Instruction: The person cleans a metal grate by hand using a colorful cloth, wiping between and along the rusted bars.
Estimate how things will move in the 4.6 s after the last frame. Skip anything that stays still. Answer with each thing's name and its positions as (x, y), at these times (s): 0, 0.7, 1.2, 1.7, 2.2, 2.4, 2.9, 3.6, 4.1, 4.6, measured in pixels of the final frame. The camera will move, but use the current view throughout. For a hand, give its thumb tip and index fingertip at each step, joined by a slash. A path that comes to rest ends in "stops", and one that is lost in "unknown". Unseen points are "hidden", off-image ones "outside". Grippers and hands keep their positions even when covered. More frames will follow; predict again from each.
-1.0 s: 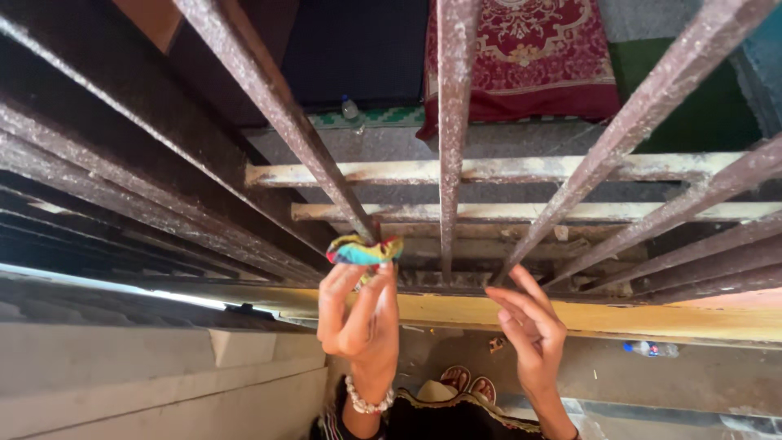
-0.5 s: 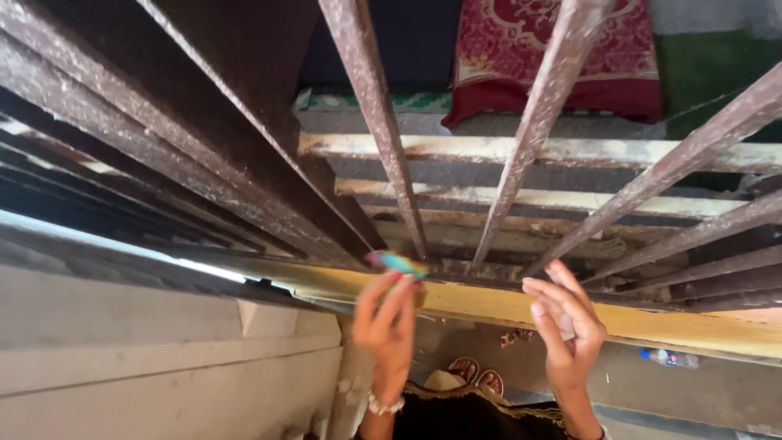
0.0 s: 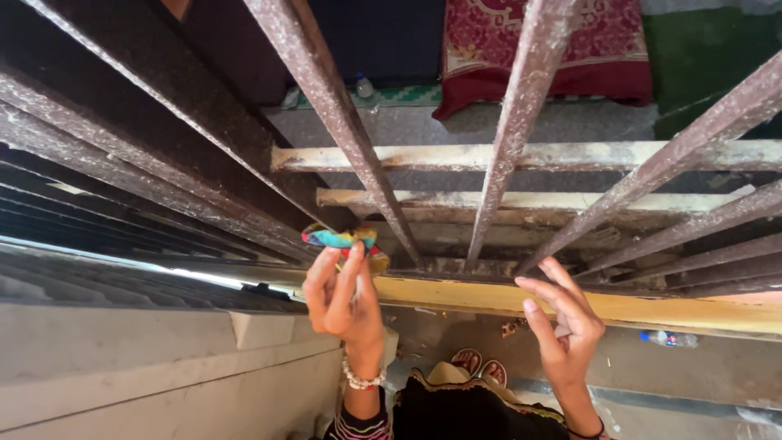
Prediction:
colorful cloth: (342, 242) (324, 230) (371, 262) (392, 241) (431, 261) (467, 246) (461, 269) (535, 254) (553, 273) (614, 268)
left hand: (361, 253)/(353, 247) (344, 242)/(333, 237) (383, 274)/(377, 264) (416, 254)/(409, 249) (446, 279)/(443, 274) (488, 257)/(440, 260) (470, 287)/(429, 263) (524, 306)/(488, 292) (514, 312)/(493, 279) (515, 308)/(496, 269)
right hand: (531, 304)/(530, 282) (515, 310)/(522, 283) (508, 310)/(511, 286) (500, 321)/(502, 296) (500, 328)/(503, 305) (496, 324)/(494, 301) (471, 300)/(472, 275) (533, 271)/(535, 261) (549, 293)/(555, 284) (598, 271)/(611, 269)

